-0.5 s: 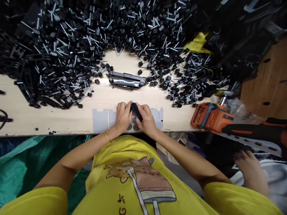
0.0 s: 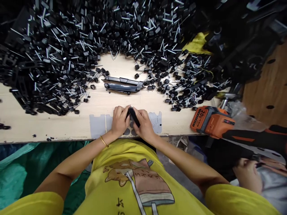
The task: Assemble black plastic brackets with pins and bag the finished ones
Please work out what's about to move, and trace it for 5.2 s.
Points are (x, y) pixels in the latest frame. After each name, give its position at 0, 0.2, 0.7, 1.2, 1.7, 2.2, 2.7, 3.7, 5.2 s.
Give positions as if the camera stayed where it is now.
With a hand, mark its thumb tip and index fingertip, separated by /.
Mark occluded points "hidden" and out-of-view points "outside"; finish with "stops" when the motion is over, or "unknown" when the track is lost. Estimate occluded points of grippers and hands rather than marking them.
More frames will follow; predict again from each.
black folding bracket body: (134, 117) (134, 116) (137, 125) (135, 113) (117, 122) (125, 120) (128, 128) (128, 136) (121, 112)
long black plastic arm: hidden hidden hidden (266, 40) (138, 123) (151, 127) (154, 131) (141, 157) (151, 122)
left hand: (129, 114)/(131, 105) (128, 113)/(130, 105) (134, 126)/(144, 122) (134, 117)/(133, 114) (125, 114)/(122, 113) (132, 127)/(131, 117) (137, 137)/(134, 131) (128, 140)/(129, 137) (125, 115)/(129, 109)
right hand: (136, 123)/(132, 106) (136, 122)/(131, 106) (166, 97)/(166, 87) (214, 66)/(214, 66) (155, 115)/(151, 113) (143, 120)/(143, 121) (143, 115)/(137, 120) (128, 125)/(131, 131) (131, 119)/(132, 109)

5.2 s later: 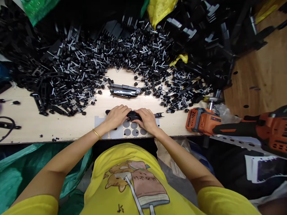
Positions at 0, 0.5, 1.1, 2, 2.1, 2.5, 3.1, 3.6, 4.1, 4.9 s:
long black plastic arm: (149, 116) (147, 117) (147, 117) (149, 116) (149, 117) (152, 117) (150, 118) (152, 116) (151, 122) (147, 120)
metal pin with black head: hidden hidden (96, 91) (109, 116) (111, 115) (114, 114) (111, 110) (112, 112) hidden hidden
metal pin with black head: hidden (152, 92) (144, 109) (140, 112) (139, 113) hidden hidden hidden hidden hidden
left hand: (127, 116)/(130, 111) (131, 118)/(134, 111) (99, 94)/(99, 89) (114, 118)/(112, 115) (114, 117)/(112, 114) (116, 115)/(115, 113) (115, 111)/(113, 109) (116, 114)/(114, 113) (121, 121)/(108, 107) (118, 115)/(113, 100)
right hand: (132, 119)/(132, 112) (151, 96)/(149, 91) (145, 108)/(144, 107) (139, 117)/(138, 107) (139, 119)/(137, 108) (139, 119)/(138, 109) (137, 116)/(137, 105) (138, 117)/(136, 106) (131, 121)/(129, 108) (127, 116)/(117, 110)

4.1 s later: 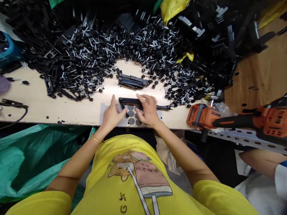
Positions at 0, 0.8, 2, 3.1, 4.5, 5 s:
black folding bracket body: (130, 101) (130, 99) (140, 116) (143, 111) (135, 120) (129, 99)
folded black plastic bracket: (133, 82) (133, 82) (133, 82) (133, 82) (133, 82) (127, 80)
long black plastic arm: (157, 107) (153, 107) (168, 94) (174, 96) hidden hidden
left hand: (126, 109)/(115, 95) (124, 103)/(121, 87) (142, 111)/(143, 114) (141, 132)/(142, 107) (138, 128)/(138, 109) (135, 105)/(140, 100)
right hand: (136, 109)/(135, 96) (132, 106)/(123, 99) (152, 94)/(147, 106) (161, 93)/(151, 101) (151, 116)/(133, 113) (136, 83)/(133, 81)

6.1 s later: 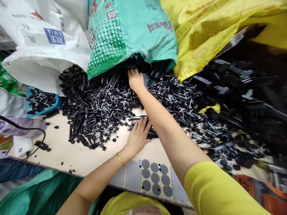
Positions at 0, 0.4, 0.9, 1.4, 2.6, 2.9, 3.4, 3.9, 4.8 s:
black folding bracket body: hidden hidden (165, 140) (173, 174) (163, 163) stops
short black plastic link: hidden hidden hidden hidden (149, 164) (150, 160) (153, 157) (154, 156) (153, 154)
left hand: (150, 142)/(150, 123) (98, 105)/(94, 96) (85, 101)/(74, 97) (103, 117)/(96, 113) (151, 165)/(150, 157) (152, 163)/(151, 154) (153, 160)/(153, 151) (153, 158)/(151, 150) (155, 157)/(155, 153)
right hand: (132, 76)/(128, 72) (145, 73)/(143, 73) (165, 140)/(163, 131) (171, 165)/(164, 167) (162, 169)/(160, 155) (160, 169)/(157, 154) stops

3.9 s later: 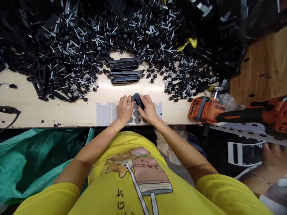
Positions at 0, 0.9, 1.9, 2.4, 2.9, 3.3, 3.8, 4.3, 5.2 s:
black folding bracket body: (139, 102) (139, 101) (139, 98) (138, 96) (135, 98) (135, 97) (132, 109) (136, 114) (135, 109)
short black plastic link: (132, 99) (132, 97) (132, 96) (130, 94) (129, 104) (129, 113) hidden hidden (127, 130)
long black plastic arm: hidden hidden hidden hidden hidden (215, 50) (153, 93) (159, 91) (158, 98)
left hand: (131, 100)/(130, 95) (133, 99)/(134, 96) (135, 94)/(137, 90) (133, 93)/(135, 90) (134, 100)/(139, 98) (133, 100)/(135, 94) (143, 109)/(139, 106) (141, 121)/(138, 111) (132, 114)/(137, 108)
right hand: (139, 106)/(136, 94) (139, 106)/(135, 93) (139, 104)/(138, 87) (138, 102)/(136, 88) (194, 71)/(186, 72) (206, 58)/(210, 55) (147, 96)/(145, 102) (150, 96)/(143, 105) (148, 99)/(143, 105)

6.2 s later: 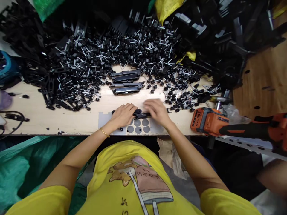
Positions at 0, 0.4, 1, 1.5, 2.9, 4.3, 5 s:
black folding bracket body: (128, 112) (128, 111) (128, 111) (128, 111) (129, 110) (136, 145) (131, 151)
metal pin with black head: hidden (158, 82) (146, 109) (141, 110) hidden hidden hidden
left hand: (134, 115)/(136, 109) (113, 102)/(113, 96) (109, 113)/(111, 110) (110, 113)/(114, 111) (118, 114)/(116, 112) (129, 152)/(132, 141) (129, 167)/(132, 151)
right hand: (145, 107)/(142, 103) (158, 83)/(155, 81) (145, 110)/(144, 108) (140, 113)/(139, 111) (141, 115)/(140, 106) (142, 155)/(143, 148) (137, 169)/(138, 159)

